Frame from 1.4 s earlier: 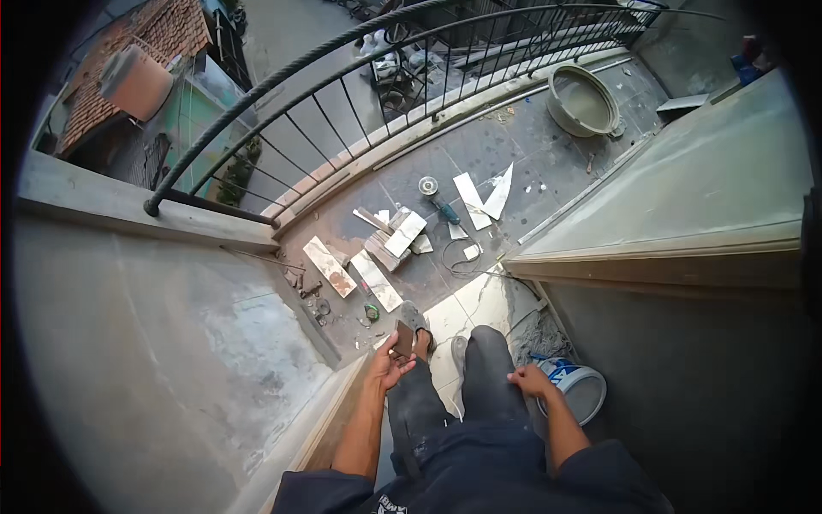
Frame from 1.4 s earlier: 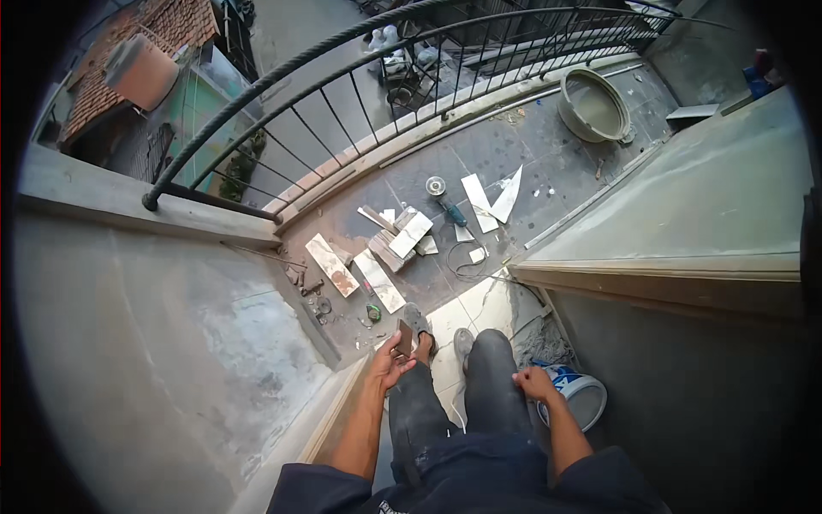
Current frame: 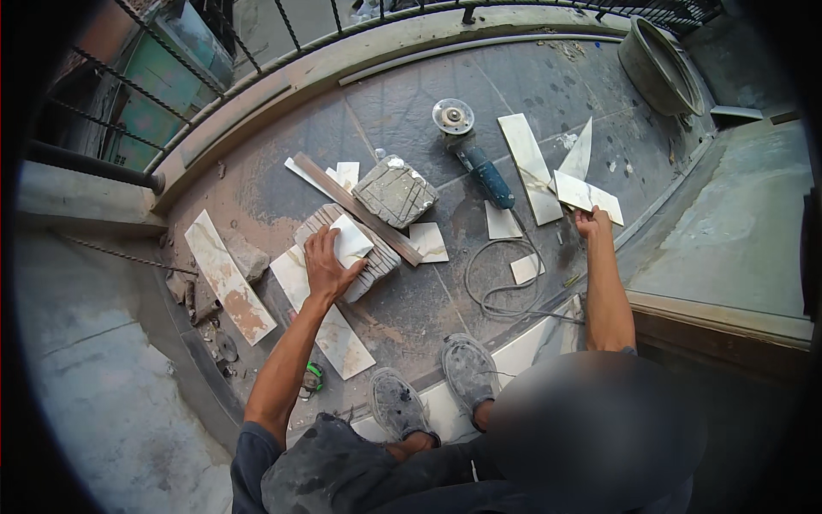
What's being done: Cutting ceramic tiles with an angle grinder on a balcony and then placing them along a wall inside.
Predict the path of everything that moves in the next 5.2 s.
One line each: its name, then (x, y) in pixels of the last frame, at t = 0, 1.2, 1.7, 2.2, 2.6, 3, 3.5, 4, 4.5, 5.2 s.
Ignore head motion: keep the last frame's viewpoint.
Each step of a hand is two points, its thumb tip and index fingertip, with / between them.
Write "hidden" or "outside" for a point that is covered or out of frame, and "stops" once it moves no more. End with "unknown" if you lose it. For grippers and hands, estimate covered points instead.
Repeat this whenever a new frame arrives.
blue angle grinder: (473, 153) (461, 145) (403, 251) (337, 307) (365, 257) (402, 270) (425, 256) (422, 258) (379, 264) (333, 250)
rectangular white marble-pattern tile: (588, 197) (567, 216) stops
left hand: (361, 263)/(336, 231) (335, 331)/(347, 309) (402, 256)/(409, 251) (356, 304)/(362, 295) (400, 307)/(402, 269) (427, 333)/(427, 283) (444, 304)/(449, 277) (439, 305)/(444, 284) (413, 296)/(411, 286) (385, 304)/(360, 281)
right hand: (594, 207)/(592, 204) (462, 178)/(479, 164) (408, 289)/(398, 265) (385, 341)/(374, 292) (393, 307)/(390, 260) (424, 224)/(389, 241) (441, 218)/(402, 245) (435, 216)/(396, 244) (372, 286)/(372, 272) (348, 292)/(356, 256)

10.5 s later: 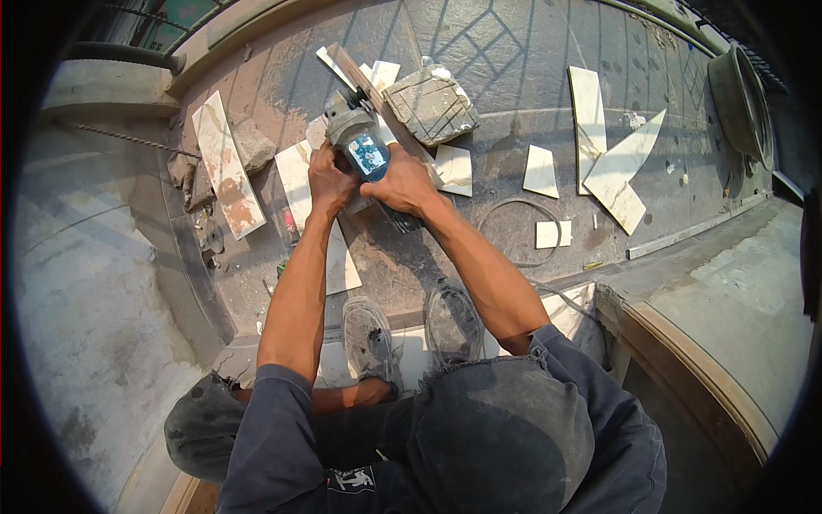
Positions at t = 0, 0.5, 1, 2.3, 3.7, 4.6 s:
small white marble-pattern tile piece: (384, 132) (386, 134) (387, 136) (387, 139) (385, 139) (368, 126)
blue angle grinder: (361, 148) (364, 150) (366, 155) (371, 162) (375, 170) (379, 179)
left hand: (362, 163)/(347, 148) (363, 163)/(348, 150) (356, 162)/(348, 147) (340, 164)/(341, 163) (355, 161)/(341, 142) (352, 158)/(350, 140)
right hand: (367, 191)/(394, 155) (368, 193)/(395, 159) (370, 197)/(396, 161) (378, 206)/(402, 174) (381, 217)/(408, 188) (386, 226)/(412, 194)

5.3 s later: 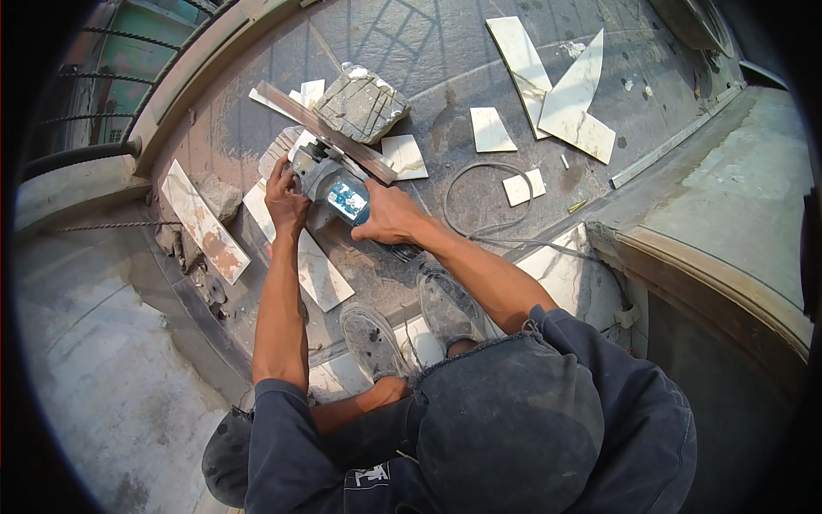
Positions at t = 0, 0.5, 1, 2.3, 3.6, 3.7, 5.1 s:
blue angle grinder: (340, 194) (344, 196) (344, 196) (311, 168) (326, 179) (327, 181) (345, 192)
left hand: (312, 179)/(301, 162) (311, 179)/(298, 160) (307, 181)/(298, 159) (315, 184)/(292, 172) (311, 181)/(285, 161) (310, 180)/(285, 160) (317, 187)/(274, 156)
right hand: (358, 236)/(375, 195) (362, 238)/(378, 195) (362, 238)/(378, 194) (327, 208)/(344, 174) (347, 221)/(363, 188) (347, 222)/(364, 189) (362, 232)/(377, 190)

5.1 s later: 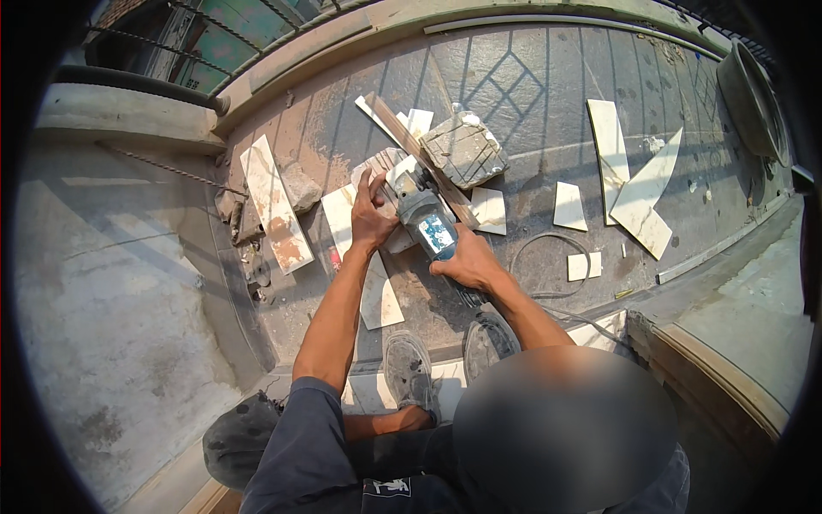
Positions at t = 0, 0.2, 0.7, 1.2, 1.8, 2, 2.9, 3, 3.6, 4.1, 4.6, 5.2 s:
blue angle grinder: (430, 226) (428, 222) (425, 222) (423, 216) (421, 213) (421, 212) (416, 208) (415, 208) (424, 223) (417, 215) (423, 205) (488, 209)
left hand: (401, 212)/(369, 169) (406, 214)/(364, 168) (408, 213)/(368, 168) (410, 214)/(368, 168) (404, 213)/(369, 168) (404, 214)/(369, 168) (401, 211)/(369, 168) (399, 210)/(368, 168) (398, 213)/(373, 171) (400, 214)/(371, 171) (401, 214)/(375, 178) (492, 215)/(496, 211)
right hand: (437, 268)/(458, 233) (435, 266)/(457, 230) (434, 264)/(455, 231) (432, 261)/(453, 230) (428, 257)/(451, 229) (427, 256)/(449, 227) (423, 252)/(446, 225) (423, 251)/(446, 227) (429, 268)/(453, 239) (425, 259)/(451, 233) (428, 250)/(451, 222) (484, 254)/(504, 222)

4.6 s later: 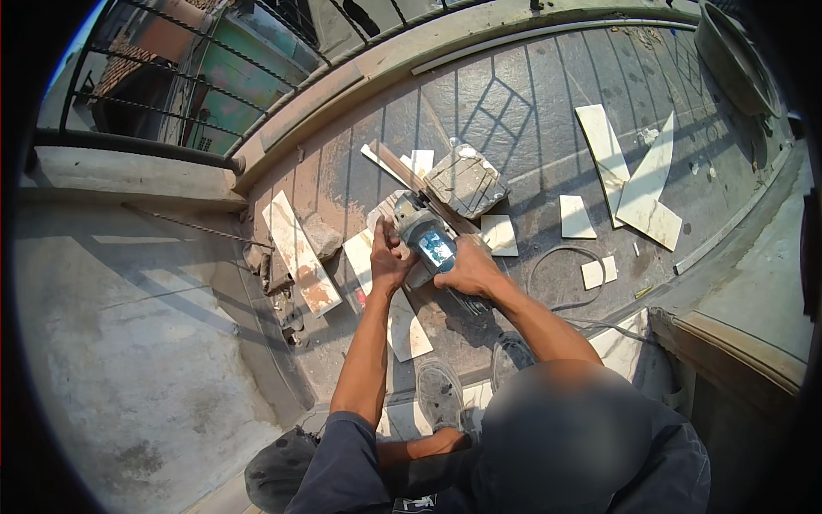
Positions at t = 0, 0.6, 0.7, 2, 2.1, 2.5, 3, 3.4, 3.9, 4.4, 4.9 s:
small white marble-pattern tile piece: hidden (416, 221) (416, 221) (386, 190) (388, 190) (401, 211) (238, 320) (135, 383) (80, 431) (94, 446) (144, 415)
blue angle grinder: (429, 239) (487, 235) (504, 235) (532, 147) (533, 148) (530, 151) (531, 169) stops
left hand: (411, 249)/(383, 218) (493, 240)/(497, 234) (506, 241)/(510, 234) (395, 211)/(361, 182) (397, 212)/(363, 182) (419, 237)/(386, 194) (242, 327)/(225, 303) (149, 396)/(136, 387) (94, 437)/(88, 435) (113, 455)/(107, 454) (144, 409)/(147, 403)
right hand: (439, 280)/(459, 251) (491, 277)/(507, 244) (506, 273)/(521, 240) (530, 183)/(554, 164) (531, 183)/(556, 165) (534, 182)/(559, 161) (508, 264)/(510, 242) (469, 298)/(466, 283) (478, 285)/(476, 272) (465, 290)/(464, 278) (580, 300)/(587, 303)

